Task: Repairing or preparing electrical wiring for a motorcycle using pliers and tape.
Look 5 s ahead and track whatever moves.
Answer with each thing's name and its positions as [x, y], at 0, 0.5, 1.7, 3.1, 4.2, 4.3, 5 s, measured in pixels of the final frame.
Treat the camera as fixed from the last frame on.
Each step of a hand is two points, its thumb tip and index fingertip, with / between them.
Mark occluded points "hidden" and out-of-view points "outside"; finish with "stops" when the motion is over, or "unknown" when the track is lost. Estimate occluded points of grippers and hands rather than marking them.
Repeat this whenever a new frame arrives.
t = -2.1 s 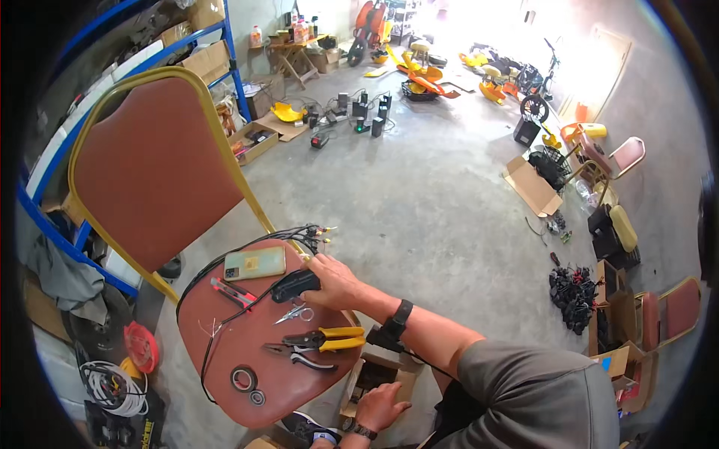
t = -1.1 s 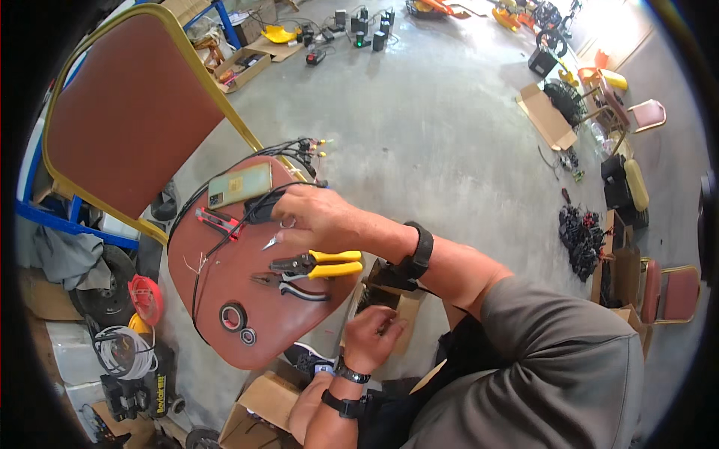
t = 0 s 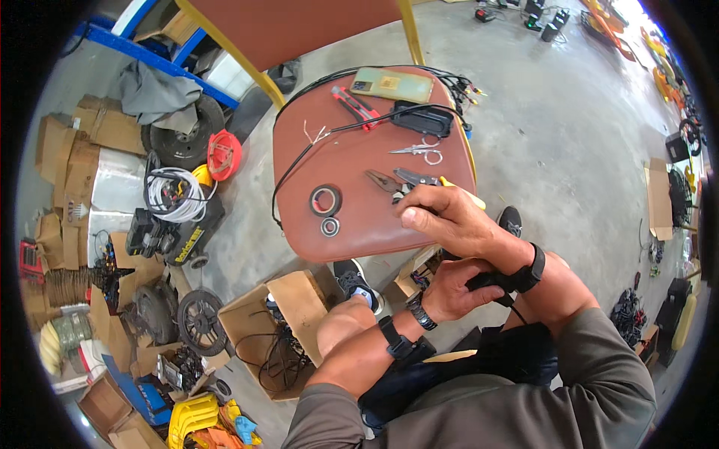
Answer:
left hand: [499, 293]/[495, 271] [489, 296]/[487, 273] [481, 298]/[480, 274] [491, 321]/[487, 294] [478, 293]/[467, 269] [478, 298]/[468, 274] [477, 308]/[470, 287]
right hand: [404, 217]/[403, 216] [389, 231]/[388, 230] [383, 237]/[385, 238] [384, 248]/[388, 247] [399, 190]/[391, 214] [398, 205]/[396, 228] [396, 220]/[400, 242]

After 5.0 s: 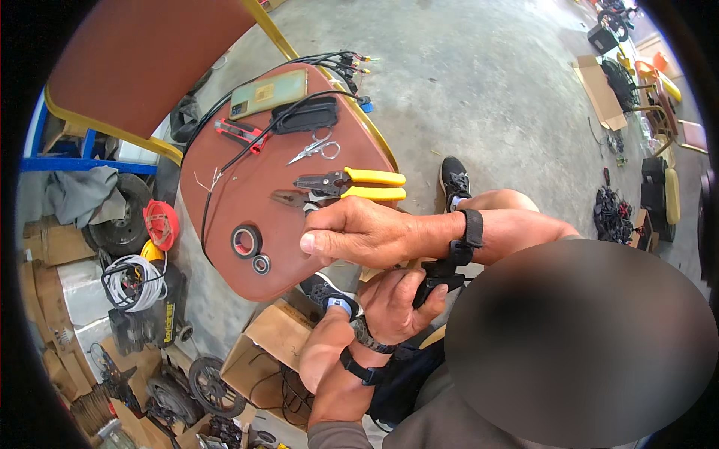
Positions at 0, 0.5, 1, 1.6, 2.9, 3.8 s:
small black cap: [422, 293] [424, 311] [339, 281] hidden hidden hidden
left hand: [440, 286]/[421, 270] [447, 309]/[432, 288] [288, 270]/[315, 234] [308, 254]/[345, 214] [246, 260]/[276, 216] [279, 246]/[304, 209]
right hand: [303, 241]/[325, 255] [311, 255]/[332, 258] [311, 271]/[303, 253] [326, 132]/[313, 106] [371, 352]/[336, 334] [377, 350]/[344, 336]

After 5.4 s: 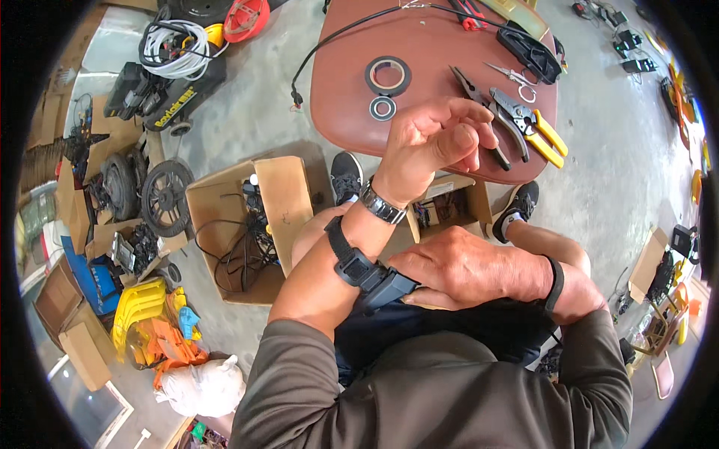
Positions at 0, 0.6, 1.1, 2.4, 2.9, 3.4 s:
left hand: [467, 131]/[487, 114] [501, 156]/[504, 133] [518, 187]/[517, 160] [514, 198]/[507, 158] [512, 161]/[497, 130] [513, 177]/[507, 143]
right hand: [416, 300]/[397, 263] [421, 293]/[408, 266] [424, 295]/[397, 270] [425, 258]/[412, 242] [423, 240]/[414, 221] [421, 256]/[409, 230]

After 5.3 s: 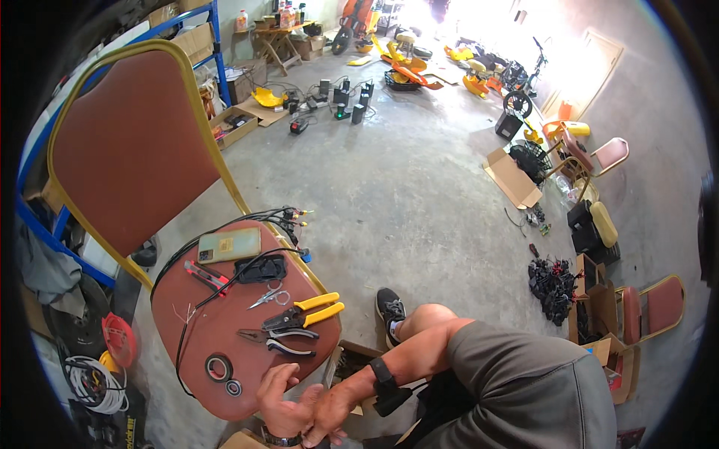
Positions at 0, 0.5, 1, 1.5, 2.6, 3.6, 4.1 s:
small black cap: hidden hidden hidden [277, 379] [270, 272] hidden hidden
left hand: [322, 387]/[294, 368] [356, 393]/[333, 373] [330, 382]/[307, 366] [257, 379]/[260, 358] [323, 375]/[309, 355] [330, 377]/[314, 357] [340, 378]/[324, 361]
right hand: [313, 448]/outside [318, 444]/[314, 445] [315, 443]/[309, 440] [278, 372]/[271, 369] [272, 280]/[263, 268] [272, 280]/[263, 274] [278, 279]/[270, 272]

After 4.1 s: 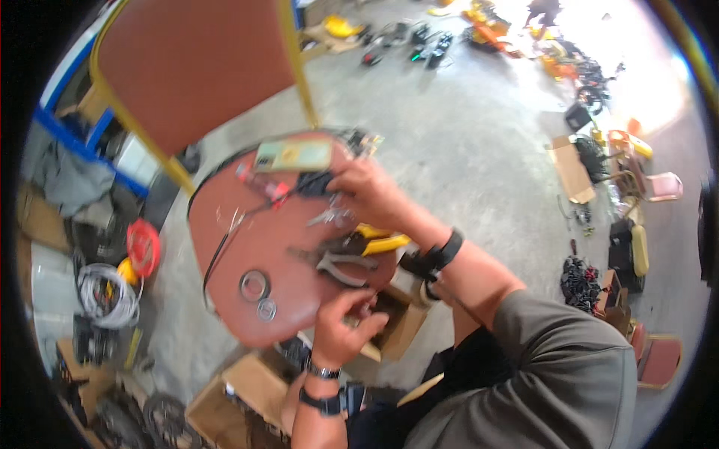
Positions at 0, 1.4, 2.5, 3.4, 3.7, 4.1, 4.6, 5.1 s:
black cable with exposed white wires: [235, 222] [235, 222] [235, 222] [235, 222] [235, 222] [230, 224] [230, 230] [310, 246]
left hand: [386, 317]/[373, 296] [401, 337]/[385, 319] [398, 342]/[386, 329] [371, 305]/[373, 296] [288, 288]/[282, 280] [220, 246]/[207, 237] [225, 250]/[217, 245] [311, 266]/[304, 262]
right hand: [343, 199]/[336, 190] [574, 416]/[589, 355] [385, 279]/[392, 284] [381, 216]/[375, 206] [383, 197]/[378, 186] [384, 186]/[378, 175] [371, 185]/[361, 165] [354, 199]/[342, 186]

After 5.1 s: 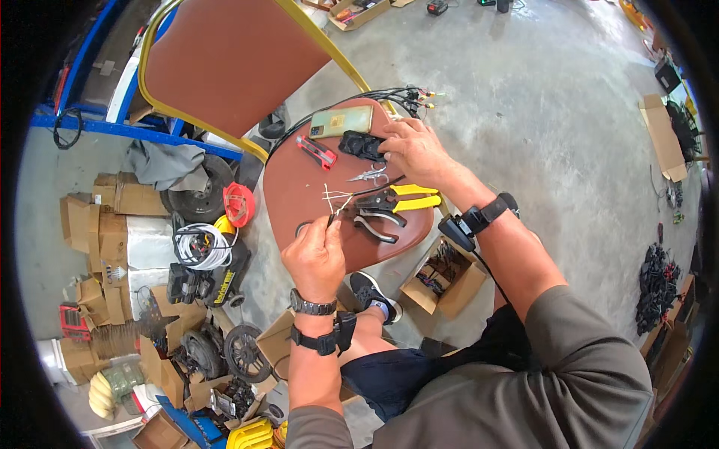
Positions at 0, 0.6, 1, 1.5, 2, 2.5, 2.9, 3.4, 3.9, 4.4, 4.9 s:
black cable with exposed white wires: [342, 205] [370, 182] [389, 228] [433, 327] [412, 339] [399, 319] [380, 330] [372, 346] [387, 344] stops
long-nose pliers with black and grey handles: [362, 217] [362, 217] [362, 217] [362, 217] [362, 217] [372, 213] [442, 347] [438, 348] [426, 357] stops
left hand: [335, 223]/[330, 219] [364, 205]/[357, 201] [383, 245]/[383, 251] [430, 331]/[431, 329] [413, 337]/[414, 340] [396, 320]/[404, 318] [367, 332]/[384, 321] [372, 361]/[373, 332] [398, 359]/[381, 329] stops
right hand: [395, 159]/[382, 148] [402, 181]/[397, 175] [432, 213]/[428, 207] [458, 309]/[453, 303] [397, 228]/[389, 212] [383, 226]/[386, 215] [458, 353]/[449, 347] [446, 363]/[439, 356] [445, 372]/[444, 352] [445, 368]/[437, 345] [445, 364]/[441, 339]

